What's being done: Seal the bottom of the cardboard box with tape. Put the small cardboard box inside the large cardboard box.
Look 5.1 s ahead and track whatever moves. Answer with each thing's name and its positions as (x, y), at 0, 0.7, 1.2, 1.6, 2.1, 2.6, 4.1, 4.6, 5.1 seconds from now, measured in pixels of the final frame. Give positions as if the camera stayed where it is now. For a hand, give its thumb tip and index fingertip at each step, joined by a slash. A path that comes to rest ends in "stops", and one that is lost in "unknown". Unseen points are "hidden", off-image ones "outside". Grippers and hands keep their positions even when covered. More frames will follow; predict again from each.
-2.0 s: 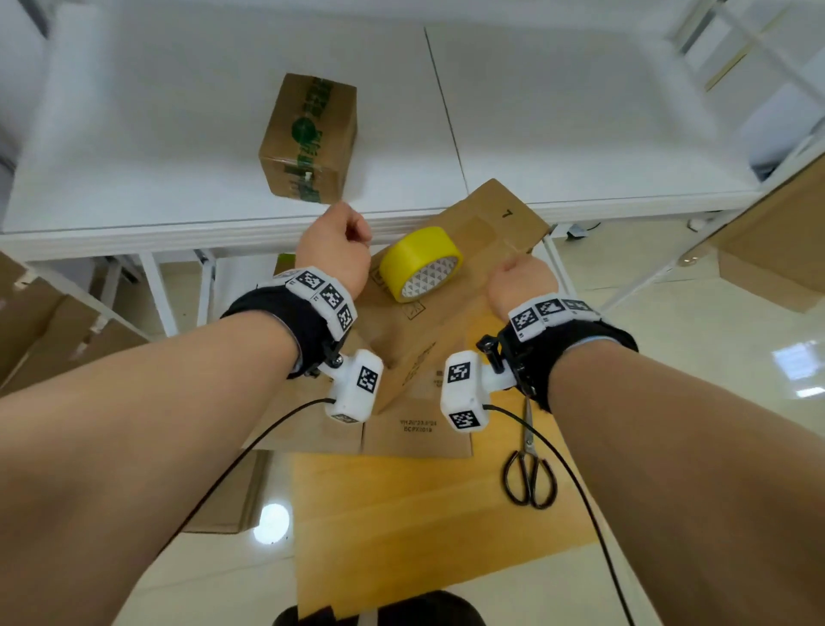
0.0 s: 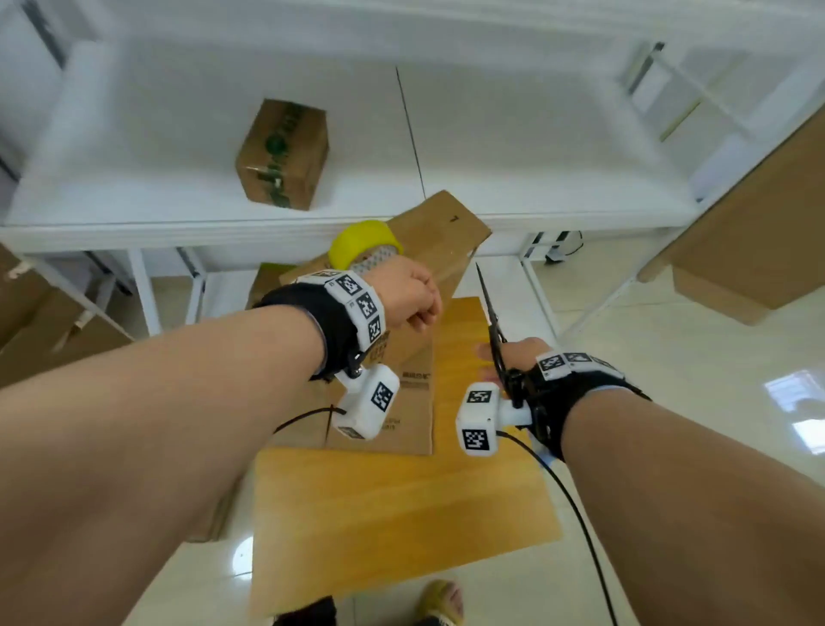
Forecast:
narrow cardboard box marked 7: (415, 265) (406, 288) (400, 302) stops
yellow tape roll: (365, 247) (365, 247) (365, 247) (379, 274) (372, 266) (373, 269) hidden hidden (481, 395)
black-handled scissors: (495, 329) (417, 279) (444, 315) (444, 313) (457, 337) (430, 321) (521, 408) (499, 418) (499, 419)
right hand: (469, 352)/(480, 366) (393, 297)/(412, 311) (441, 336)/(463, 338) (423, 332)/(469, 322) (446, 362)/(484, 328) (417, 344)/(454, 315) (527, 441)/(534, 427) (503, 432)/(511, 429) (514, 432)/(517, 431)

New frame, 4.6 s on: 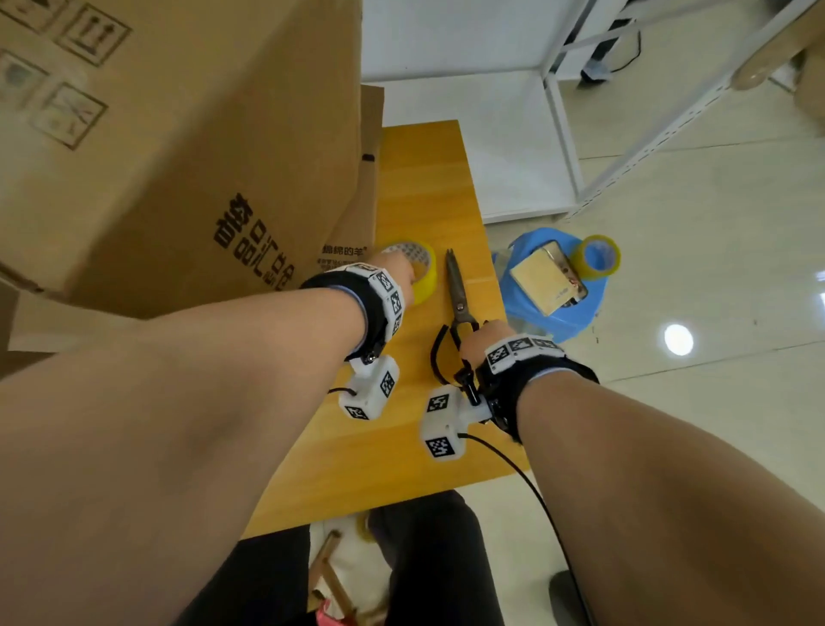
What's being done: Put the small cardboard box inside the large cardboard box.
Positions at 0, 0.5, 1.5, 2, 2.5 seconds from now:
narrow cardboard box marked 7: (181, 148) (181, 148) (192, 69) (219, 80) (163, 124)
black-handled scissors: (460, 320) (457, 324) (329, 373) outside outside
right hand: (467, 339)/(476, 337) (483, 340)/(484, 343) outside/(244, 90) (112, 18)/(208, 122) (103, 119)/(176, 106)

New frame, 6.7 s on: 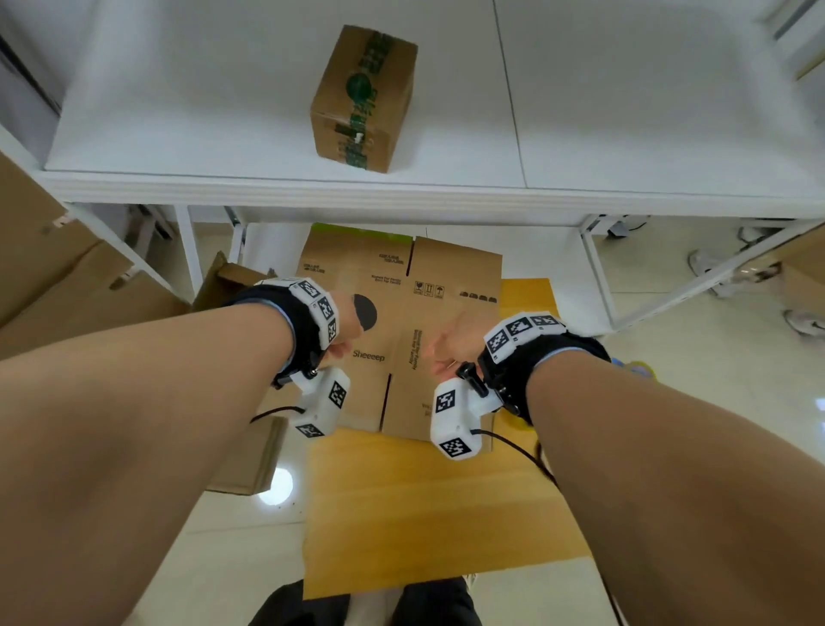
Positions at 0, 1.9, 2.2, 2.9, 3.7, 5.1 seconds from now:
large printed cardboard box: (393, 329) (392, 369) (391, 371) (412, 379) (402, 378) (426, 401)

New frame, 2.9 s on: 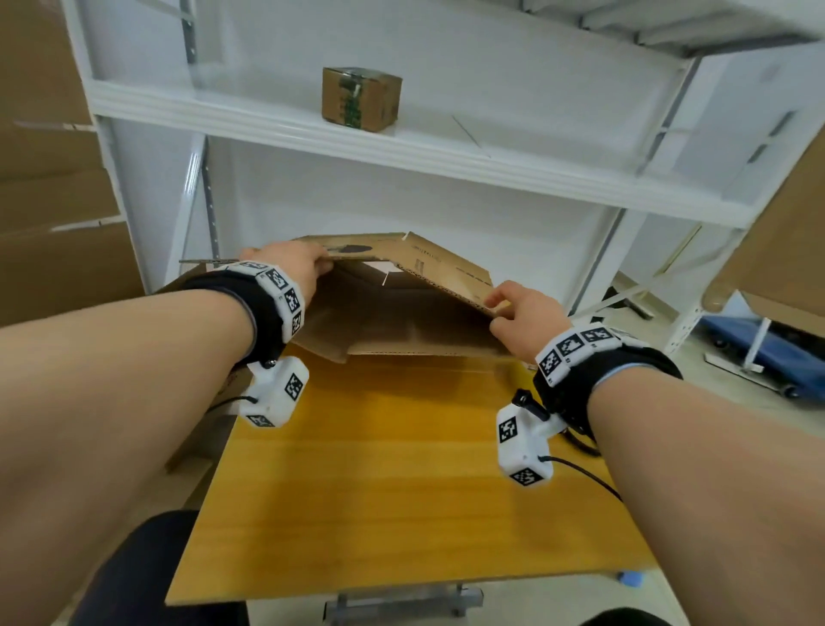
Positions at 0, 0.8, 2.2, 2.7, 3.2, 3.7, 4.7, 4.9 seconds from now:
large printed cardboard box: (393, 294) (382, 278) (409, 292) (412, 299) (421, 292) (417, 287) (407, 292) (407, 293)
left hand: (322, 260)/(326, 262) (294, 200)/(287, 201) (325, 275)/(362, 224) (403, 234)/(394, 202) (401, 272)/(392, 214) (380, 251)/(393, 216) (435, 385)/(455, 289) (421, 435)/(436, 351)
right hand: (498, 322)/(485, 303) (510, 282)/(484, 240) (498, 280)/(466, 252) (487, 284)/(469, 264) (512, 262)/(491, 235) (502, 250)/(495, 214) (507, 253)/(495, 226) (505, 249)/(496, 227)

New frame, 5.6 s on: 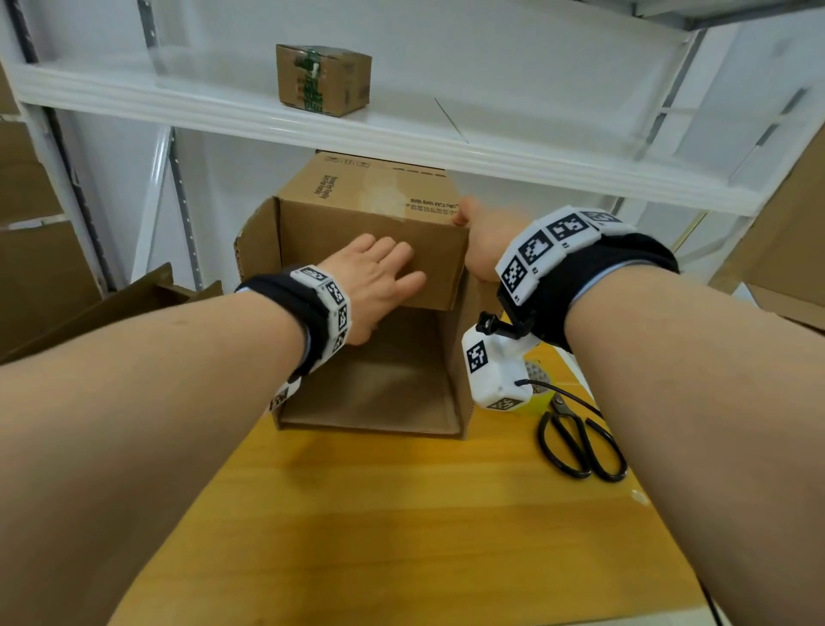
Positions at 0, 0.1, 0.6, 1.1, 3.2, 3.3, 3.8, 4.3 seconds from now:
large printed cardboard box: (374, 294) (368, 292) (373, 279) (374, 277) (389, 269) (388, 268) (380, 264) (374, 266)
left hand: (377, 326)/(416, 274) (413, 378)/(432, 298) (377, 312)/(442, 232) (379, 311)/(418, 200) (354, 262)/(284, 196) (357, 263)/(287, 223) (356, 260)/(289, 243) (345, 283)/(289, 266)
right hand: (481, 257)/(466, 214) (482, 253)/(468, 215) (479, 256)/(466, 219) (474, 283)/(454, 221) (437, 240)/(449, 214) (423, 225)/(450, 214) (394, 244)/(445, 204) (377, 229)/(422, 202)

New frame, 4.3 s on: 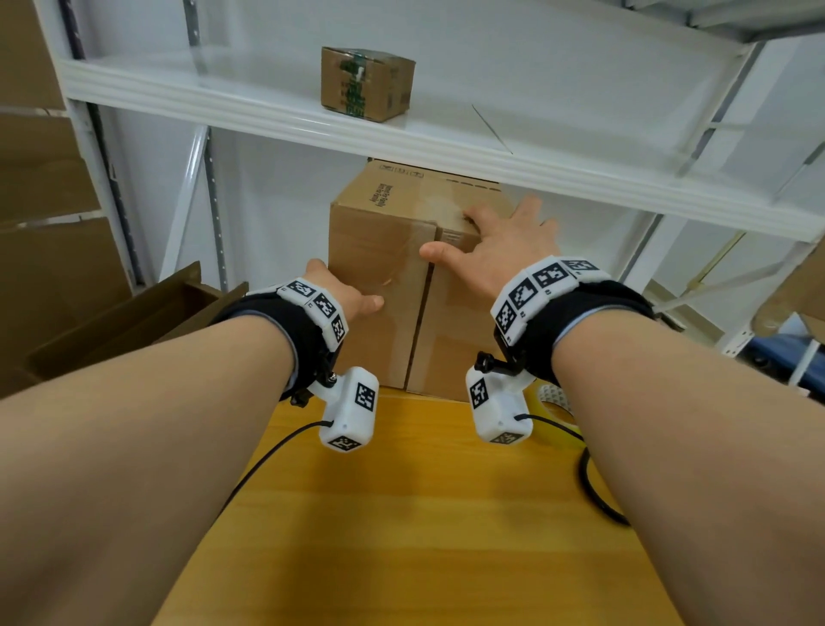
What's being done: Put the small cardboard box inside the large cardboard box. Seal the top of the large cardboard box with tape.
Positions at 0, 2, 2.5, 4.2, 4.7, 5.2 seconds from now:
yellow tape roll: (554, 407) (554, 407) (554, 407) hidden hidden outside
large printed cardboard box: (415, 281) (415, 310) (412, 265) hidden hidden (446, 305)
left hand: (383, 297)/(325, 276) (358, 379)/(341, 390) unknown
right hand: (424, 244)/(469, 216) (410, 246)/(454, 217) (470, 149)/(506, 183) unknown

